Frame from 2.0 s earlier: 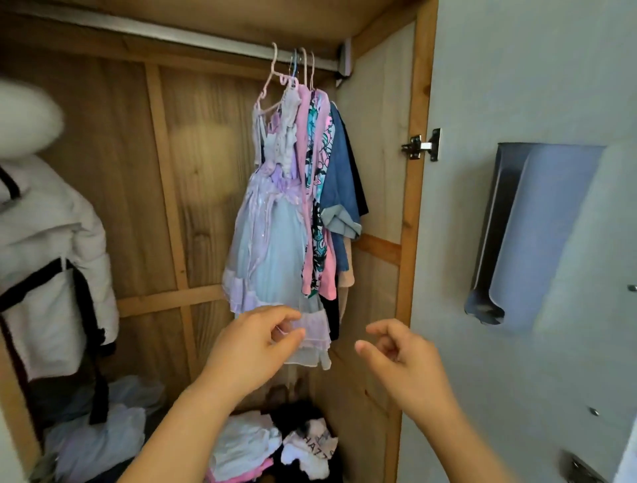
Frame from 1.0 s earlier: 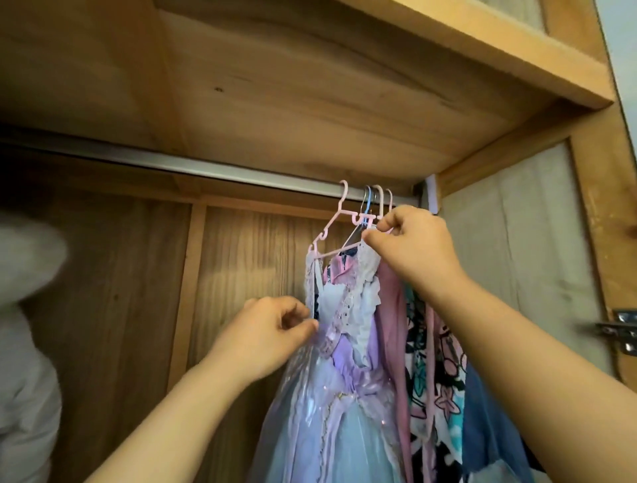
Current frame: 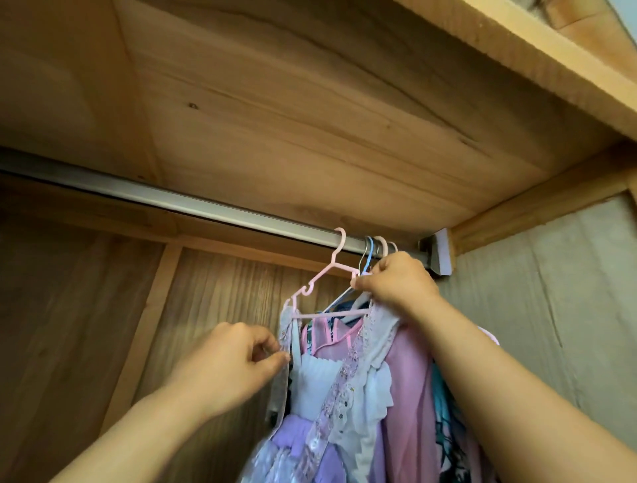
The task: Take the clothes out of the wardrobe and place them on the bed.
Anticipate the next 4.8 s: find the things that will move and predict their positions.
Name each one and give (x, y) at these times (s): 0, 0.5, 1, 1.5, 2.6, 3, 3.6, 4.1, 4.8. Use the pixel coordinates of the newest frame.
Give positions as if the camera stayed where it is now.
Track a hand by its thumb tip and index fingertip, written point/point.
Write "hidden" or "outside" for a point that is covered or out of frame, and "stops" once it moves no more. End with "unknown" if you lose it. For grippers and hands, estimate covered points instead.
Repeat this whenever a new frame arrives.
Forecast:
lavender and blue dress on pink hanger: (326, 423) (339, 399) (322, 395) (322, 475) hidden hidden hidden hidden hidden
left hand: (292, 349)/(277, 353) (296, 355)/(292, 350) (273, 331)/(262, 336) (261, 325)/(255, 284) unknown
right hand: (351, 282)/(375, 288) (362, 278)/(380, 289) (370, 260)/(380, 271) (388, 304)/(398, 315) unknown

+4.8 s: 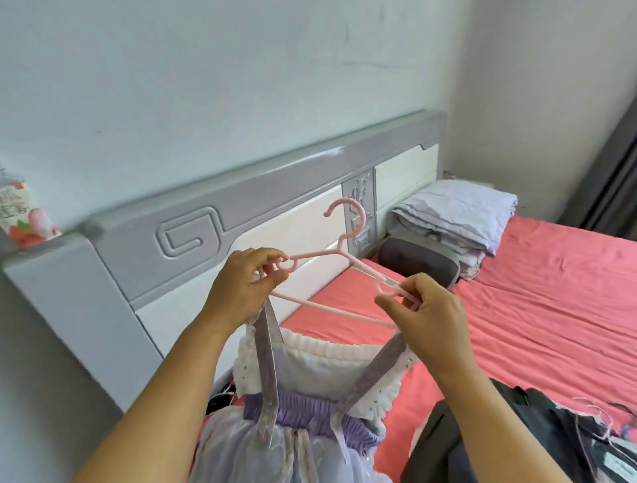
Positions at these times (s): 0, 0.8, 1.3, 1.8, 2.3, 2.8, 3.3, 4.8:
lavender and blue dress on pink hanger: (304, 423) (347, 359) (331, 383) stops
left hand: (285, 271)/(289, 260) (343, 275)/(343, 271) (332, 282)/(332, 278) (307, 304)/(308, 298) (117, 416)/(117, 401) outside unknown
right hand: (377, 295)/(396, 299) (383, 287)/(390, 288) (385, 310)/(395, 300) (342, 316)/(345, 308) (183, 393)/(183, 379) outside unknown

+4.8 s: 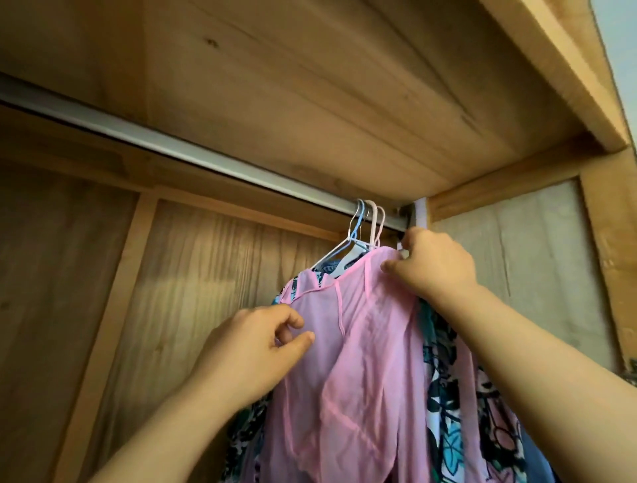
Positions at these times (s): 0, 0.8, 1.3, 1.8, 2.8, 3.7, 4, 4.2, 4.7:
pink jacket with floral sleeves on hanger: (358, 383) (389, 407) hidden hidden hidden hidden hidden hidden hidden
left hand: (315, 334)/(302, 332) (332, 327)/(325, 302) (570, 482)/outside unknown
right hand: (393, 256)/(406, 243) (448, 288)/(467, 303) unknown

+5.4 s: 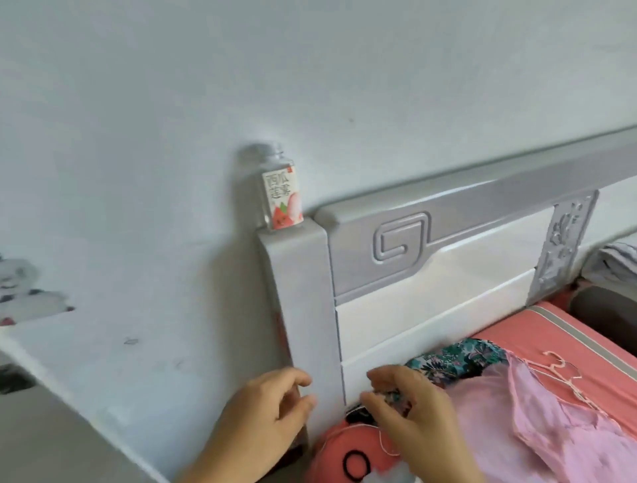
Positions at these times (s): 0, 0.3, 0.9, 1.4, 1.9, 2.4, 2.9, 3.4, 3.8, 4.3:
left hand: (318, 401)/(317, 396) outside unknown
right hand: (359, 403)/(363, 391) outside outside unknown

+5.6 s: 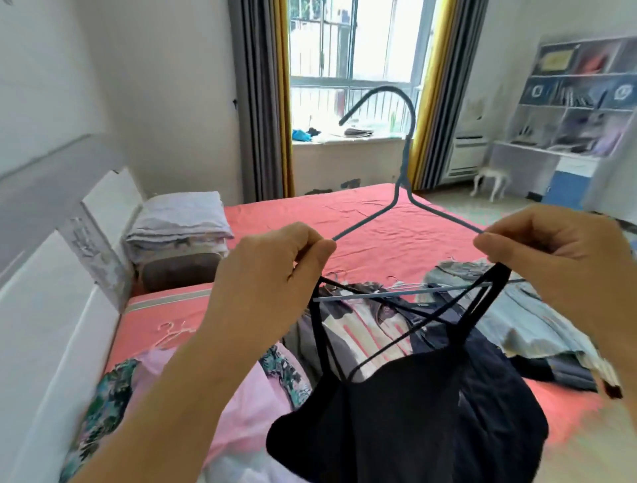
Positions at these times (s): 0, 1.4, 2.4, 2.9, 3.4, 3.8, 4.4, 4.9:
black strappy dress on blue hanger: (383, 423) (432, 307) (429, 320) (429, 320) hidden hidden hidden hidden
left hand: (330, 240)/(323, 255) (409, 262)/(410, 264) (398, 280)/(395, 277) (358, 289)/(349, 282) outside unknown
right hand: (469, 238)/(478, 240) (447, 268)/(449, 268) (420, 289)/(421, 285) (374, 295)/(371, 287) (278, 449)/(260, 439) outside unknown

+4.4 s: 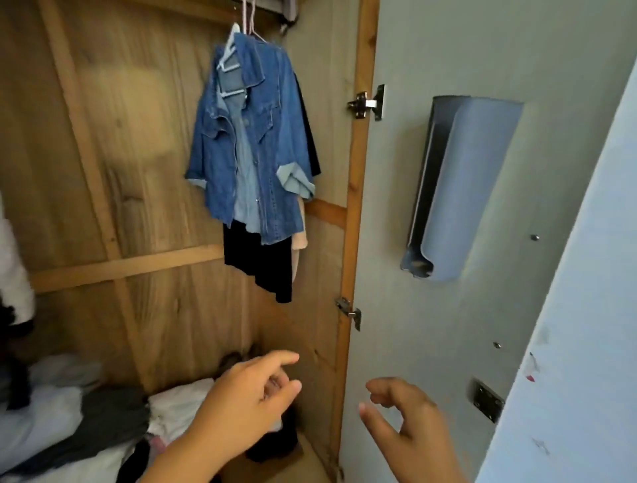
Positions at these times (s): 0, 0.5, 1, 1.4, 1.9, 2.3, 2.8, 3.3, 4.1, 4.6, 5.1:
blue denim shirt on white hanger: (254, 139) (254, 139) (254, 139) (257, 129) (259, 121) (254, 120) (271, 185) (305, 254) (434, 402) outside hidden
left hand: (300, 383)/(305, 362) (245, 232)/(247, 215) (223, 113)/(221, 103) (213, 90)/(210, 81) (209, 93)/(206, 84) (204, 90)/(200, 81) (222, 115)/(219, 95) (261, 176)/(263, 168) (393, 263)/(397, 250) (616, 472)/(635, 439) unknown
right hand: (352, 407)/(363, 393) (266, 227)/(272, 224) (242, 71)/(251, 72) (248, 48)/(259, 33) (267, 44)/(272, 44) (263, 36)/(277, 36) (285, 120)/(297, 121) (325, 197)/(336, 193) (546, 413)/(568, 380) unknown

